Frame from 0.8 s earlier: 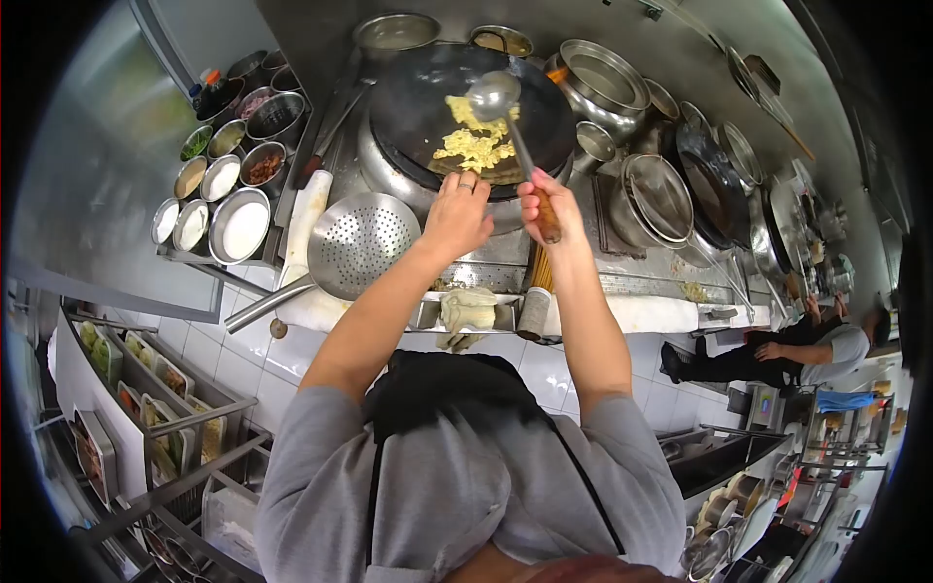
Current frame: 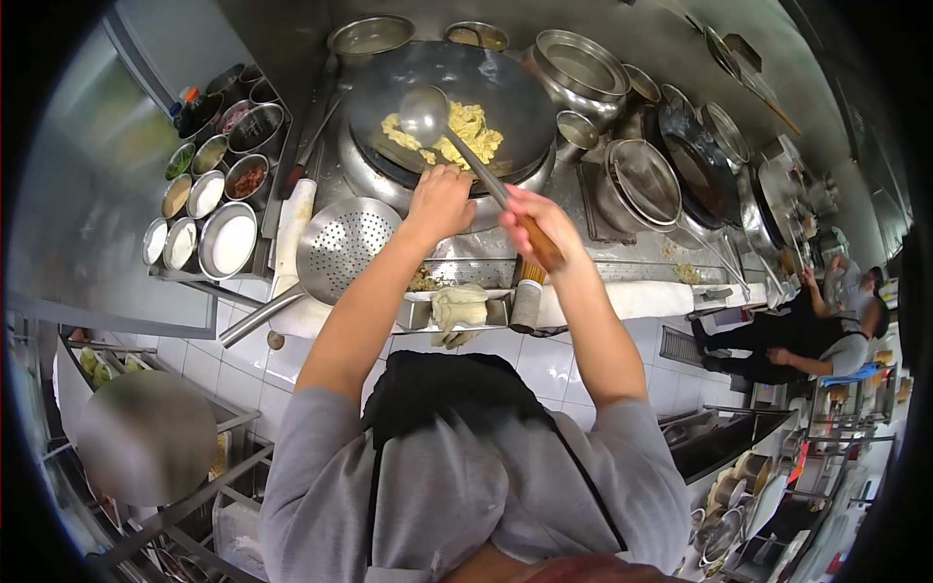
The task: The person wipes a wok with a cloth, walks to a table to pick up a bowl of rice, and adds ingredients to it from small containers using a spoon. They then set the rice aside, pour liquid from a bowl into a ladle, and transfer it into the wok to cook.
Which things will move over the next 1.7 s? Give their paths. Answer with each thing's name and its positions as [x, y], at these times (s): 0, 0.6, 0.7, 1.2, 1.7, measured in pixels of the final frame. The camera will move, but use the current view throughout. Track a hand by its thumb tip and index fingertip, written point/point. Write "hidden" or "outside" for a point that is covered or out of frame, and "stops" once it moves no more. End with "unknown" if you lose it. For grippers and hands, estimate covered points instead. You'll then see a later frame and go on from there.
black wok: [452, 114] [456, 136] [459, 146] [464, 116] [456, 122]
metal ladle with wooden handle: [478, 168] [539, 181] [529, 188] [518, 139] [554, 154]
scrambled eggs: [452, 137] [458, 146] [454, 153] [474, 83] [457, 147]
left hand: [473, 201]/[465, 184] [482, 213]/[461, 210] [494, 212]/[470, 208] [481, 223]/[462, 222] [487, 192]/[468, 193]
right hand: [510, 203]/[501, 190] [568, 255]/[567, 210] [570, 259]/[566, 215] [535, 192]/[539, 160] [564, 228]/[574, 176]

